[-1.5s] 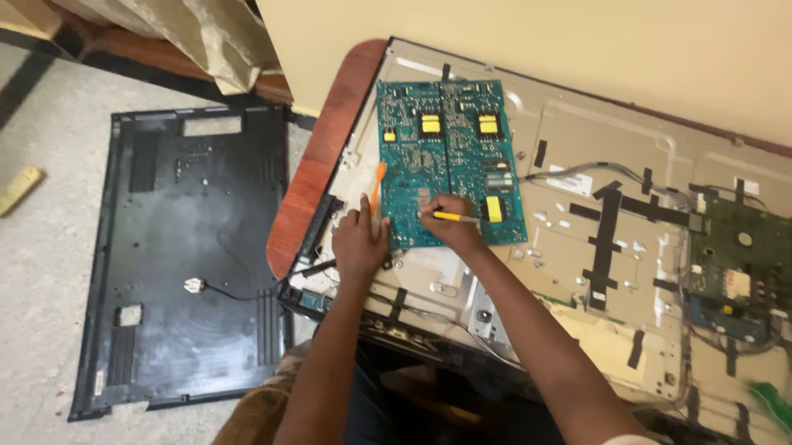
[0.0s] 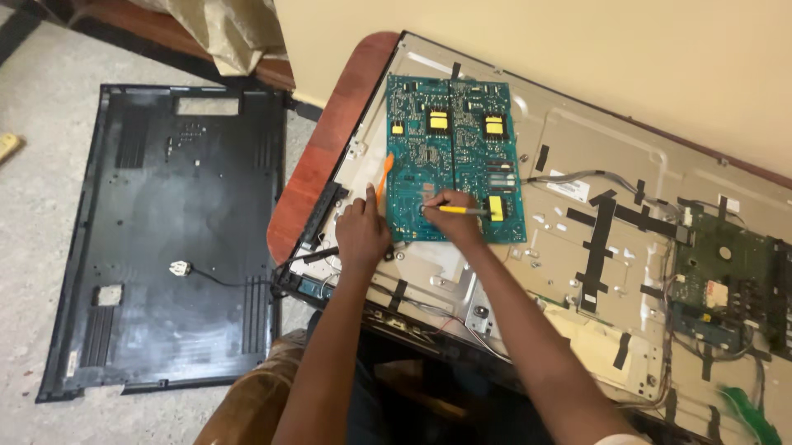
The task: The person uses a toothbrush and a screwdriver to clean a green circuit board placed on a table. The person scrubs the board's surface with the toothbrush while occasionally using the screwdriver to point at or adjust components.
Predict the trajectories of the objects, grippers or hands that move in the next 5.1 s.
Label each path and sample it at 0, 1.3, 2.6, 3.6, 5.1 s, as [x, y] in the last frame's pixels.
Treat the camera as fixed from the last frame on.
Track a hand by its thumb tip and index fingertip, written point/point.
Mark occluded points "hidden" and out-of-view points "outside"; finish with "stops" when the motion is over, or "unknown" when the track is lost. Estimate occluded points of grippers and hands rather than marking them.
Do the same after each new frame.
orange toothbrush: [381, 184] [407, 219] [406, 199] [385, 180] [385, 181]
yellow screwdriver: [457, 210] [483, 208] [463, 220] [460, 215] [456, 215]
left hand: [377, 220]/[371, 190] [398, 247]/[397, 219] [404, 237]/[392, 205] [393, 207]/[375, 181] [392, 208]/[377, 184]
right hand: [426, 214]/[430, 212] [452, 194]/[456, 193] [437, 211]/[436, 205] [428, 213]/[431, 211] [426, 217]/[429, 215]

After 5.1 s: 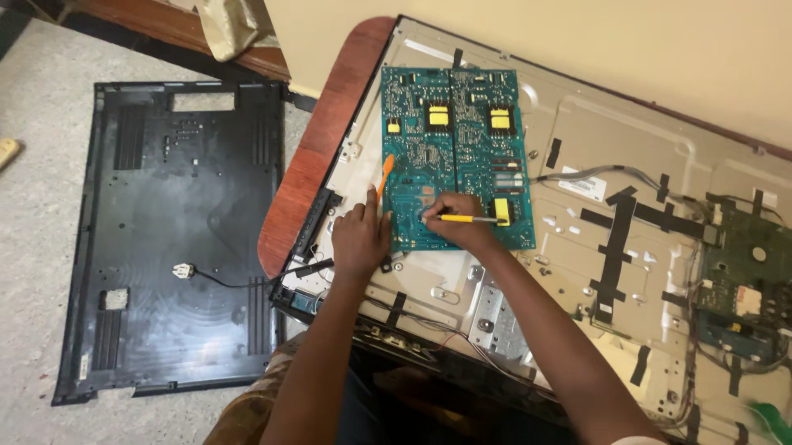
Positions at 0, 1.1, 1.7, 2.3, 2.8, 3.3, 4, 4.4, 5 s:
orange toothbrush: [381, 185] [382, 185] [384, 190] [381, 191] [384, 187] [410, 244] [416, 237] [425, 244] [378, 194]
yellow screwdriver: [460, 219] [460, 217] [459, 224] [457, 220] [465, 219] [475, 254] [459, 259] [464, 253] [450, 230]
left hand: [390, 215]/[373, 189] [388, 214]/[370, 185] [389, 218]/[371, 191] [389, 219]/[371, 191] [379, 225]/[371, 189] [416, 282]/[398, 245] [436, 264]/[431, 238] [441, 267]/[439, 234] [380, 240]/[365, 201]
right hand: [428, 222]/[430, 219] [424, 218]/[429, 215] [423, 222]/[428, 220] [422, 216]/[429, 213] [429, 223]/[433, 220] [440, 238]/[445, 234] [443, 237]/[447, 232] [451, 231]/[452, 221] [425, 221]/[427, 214]

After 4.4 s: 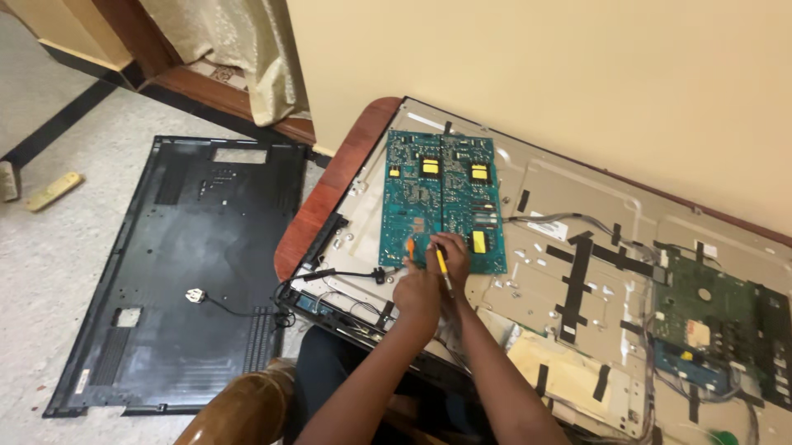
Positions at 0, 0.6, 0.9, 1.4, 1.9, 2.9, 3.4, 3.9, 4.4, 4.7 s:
orange toothbrush: [411, 258] [376, 215] [376, 215] [375, 213] [377, 216] [378, 219] [377, 215] [377, 216] [390, 223] [393, 246]
yellow screwdriver: [442, 265] [432, 247] [432, 252] [435, 247] [439, 242] [442, 235] [443, 230] [443, 233] [458, 235] [451, 236]
left hand: [423, 278]/[423, 252] [375, 253]/[365, 220] [375, 254]/[365, 219] [374, 252]/[366, 219] [375, 252]/[366, 220] [376, 258]/[366, 222] [375, 253]/[367, 222] [375, 255]/[366, 223] [381, 255]/[381, 228] [388, 272]/[387, 259]
right hand: [432, 246]/[434, 238] [412, 239]/[414, 234] [413, 240]/[415, 236] [412, 243]/[414, 240] [416, 240]/[419, 238] [413, 236]/[416, 237] [414, 239]/[415, 240] [415, 239]/[417, 240] [433, 226]/[435, 224] [428, 228]/[430, 226]

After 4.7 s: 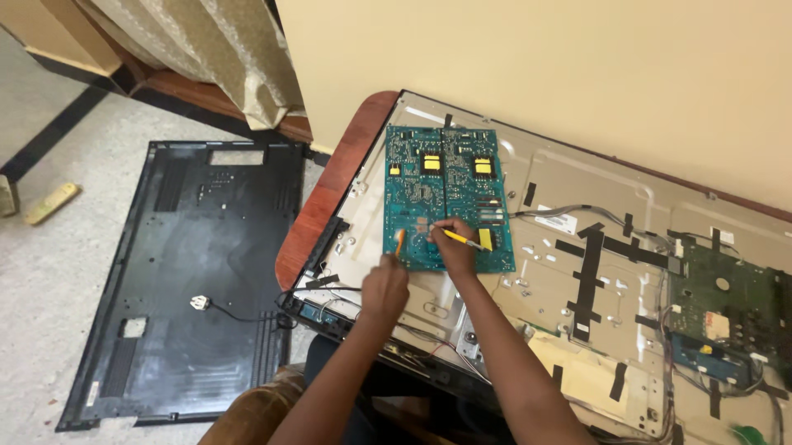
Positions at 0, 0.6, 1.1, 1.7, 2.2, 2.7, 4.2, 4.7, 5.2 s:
orange toothbrush: [397, 251] [413, 256] [412, 265] [398, 275] [393, 275] [372, 234] stops
yellow screwdriver: [458, 237] [457, 239] [458, 243] [459, 244] [446, 260] [439, 268] [435, 265] stops
left hand: [394, 277]/[392, 264] [412, 291]/[405, 267] [407, 298]/[398, 267] [395, 312]/[384, 282] [396, 310]/[380, 281] [372, 265]/[364, 242] stops
right hand: [434, 230]/[435, 227] [434, 230]/[435, 228] [434, 232]/[435, 230] [435, 232]/[436, 227] [433, 251]/[432, 240] [427, 255]/[428, 249] [424, 252]/[425, 246] [422, 254]/[425, 248] [419, 256]/[424, 247]

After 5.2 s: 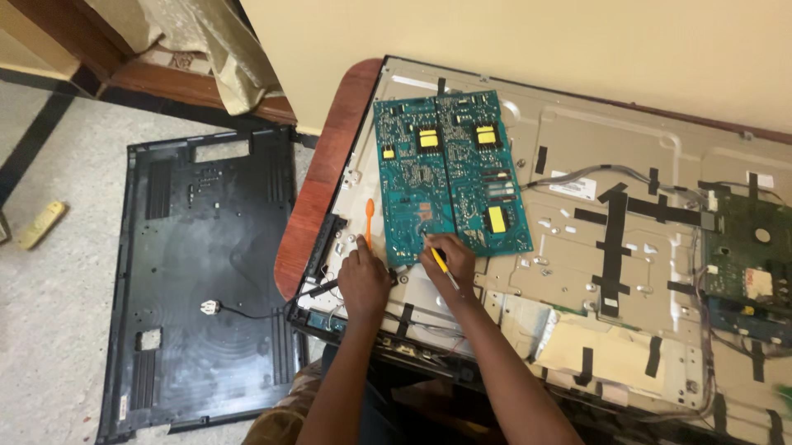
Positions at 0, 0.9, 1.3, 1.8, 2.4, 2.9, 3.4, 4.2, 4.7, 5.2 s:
orange toothbrush: [368, 227] [367, 226] [369, 229] [371, 232] [371, 232] [407, 248] [408, 244] [413, 246] [408, 249] [406, 246]
yellow screwdriver: [442, 265] [438, 262] [442, 261] [441, 259] [442, 258] [460, 261] stops
left hand: [374, 259]/[360, 239] [374, 261]/[360, 240] [374, 263]/[360, 241] [375, 263]/[361, 241] [375, 264]/[362, 242] [407, 281]/[394, 253] [408, 276]/[403, 262] [412, 274]/[412, 269] [395, 272]/[396, 256] [397, 281]/[391, 252]
right hand: [425, 251]/[430, 241] [424, 252]/[429, 245] [427, 249]/[431, 244] [430, 245]/[431, 243] [431, 244]/[433, 239] [445, 235]/[442, 235] [447, 239]/[446, 239] stops

